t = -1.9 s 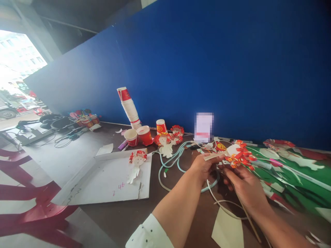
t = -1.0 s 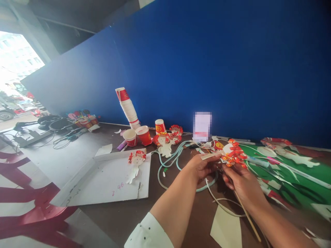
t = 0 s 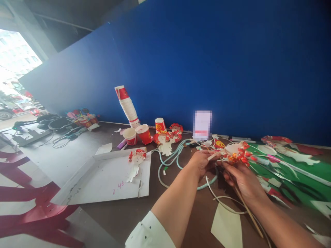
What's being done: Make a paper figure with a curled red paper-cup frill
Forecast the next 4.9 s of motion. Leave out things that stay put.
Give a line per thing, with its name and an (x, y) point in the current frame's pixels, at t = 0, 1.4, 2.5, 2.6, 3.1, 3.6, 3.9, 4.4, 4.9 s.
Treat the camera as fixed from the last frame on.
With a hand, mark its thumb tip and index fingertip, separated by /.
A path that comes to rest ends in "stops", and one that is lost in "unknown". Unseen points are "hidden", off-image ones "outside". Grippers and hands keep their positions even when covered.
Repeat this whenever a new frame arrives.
paper figure with red frill: (236, 152) (228, 150) (228, 148) (230, 148) (233, 150) (226, 154) (235, 156) (240, 152) (238, 159)
thin wooden stick: (245, 205) (248, 205) (250, 204) (250, 204) (246, 200) (240, 204) (237, 198) (239, 197) (240, 200)
right hand: (222, 162)/(223, 162) (221, 163)/(221, 158) (222, 164)/(221, 160) (223, 163)/(223, 160) (225, 161)/(227, 159) (215, 168)/(212, 162) (220, 164)/(219, 155) (223, 163)/(223, 155) (221, 165)/(220, 155)

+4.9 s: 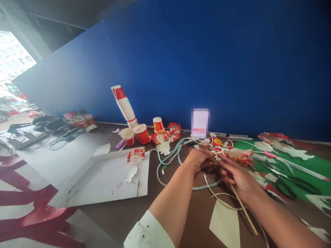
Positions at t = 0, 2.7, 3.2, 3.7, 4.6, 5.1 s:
thin wooden stick: (237, 196) (235, 201) (236, 201) (237, 203) (240, 204) (236, 206)
left hand: (214, 153)/(215, 154) (217, 156)/(213, 156) (220, 153)/(214, 156) (220, 152)/(216, 156) (221, 153)/(218, 157) (222, 155)/(216, 158)

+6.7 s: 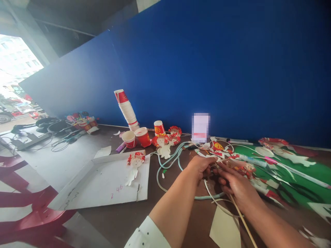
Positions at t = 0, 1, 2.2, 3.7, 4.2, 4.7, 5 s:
paper figure with red frill: (238, 167) (236, 166) (232, 164) (232, 165) (230, 162) (225, 160) (225, 160)
thin wooden stick: (236, 207) (238, 210) (233, 208) (233, 205) (232, 202) stops
right hand: (216, 170)/(216, 161) (218, 169)/(215, 163) (215, 168)/(215, 159) (216, 169)/(216, 162) (216, 169)/(215, 163) (214, 169)/(211, 166) (213, 170)/(211, 168)

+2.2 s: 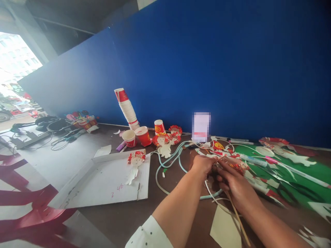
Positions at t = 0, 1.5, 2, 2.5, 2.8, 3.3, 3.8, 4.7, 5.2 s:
paper figure with red frill: (233, 163) (233, 164) (230, 162) (226, 160) (225, 160) (225, 159) (224, 159) (223, 158) (223, 156)
thin wooden stick: (233, 207) (233, 204) (232, 201) (232, 198) (233, 199) (231, 199) (230, 197) (230, 195) (232, 193)
right hand: (216, 168)/(216, 158) (217, 168)/(217, 161) (216, 168)/(216, 162) (214, 168)/(212, 166) (214, 169)/(212, 167) (215, 171)/(212, 167) (214, 171)/(211, 167) (214, 168)/(212, 165) (217, 166)/(215, 161)

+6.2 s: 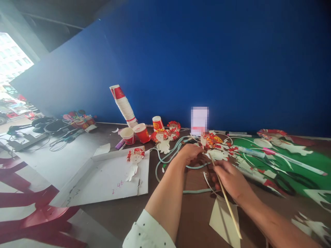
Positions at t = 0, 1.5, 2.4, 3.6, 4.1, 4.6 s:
paper figure with red frill: (214, 143) (238, 150) (232, 151) (228, 154) stops
thin wooden stick: (225, 196) (237, 194) (236, 195) (241, 198) stops
left hand: (206, 151)/(205, 153) (209, 154)/(211, 150) unknown
right hand: (213, 166)/(211, 165) (216, 161)/(212, 153) (216, 162)/(213, 154) (217, 164)/(215, 158) (216, 161)/(214, 161) (215, 161)/(213, 164)

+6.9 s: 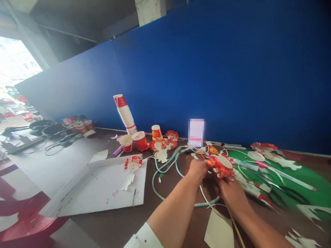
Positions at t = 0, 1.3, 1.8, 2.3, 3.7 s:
paper figure with red frill: (221, 165) (228, 167) (226, 166) (227, 166) (231, 167)
thin wooden stick: (232, 218) (231, 216) (231, 215) (230, 214) (231, 211)
right hand: (215, 174)/(214, 181) (213, 173)/(211, 164) (212, 173)/(209, 166) (214, 172)/(208, 169) (215, 169)/(216, 161)

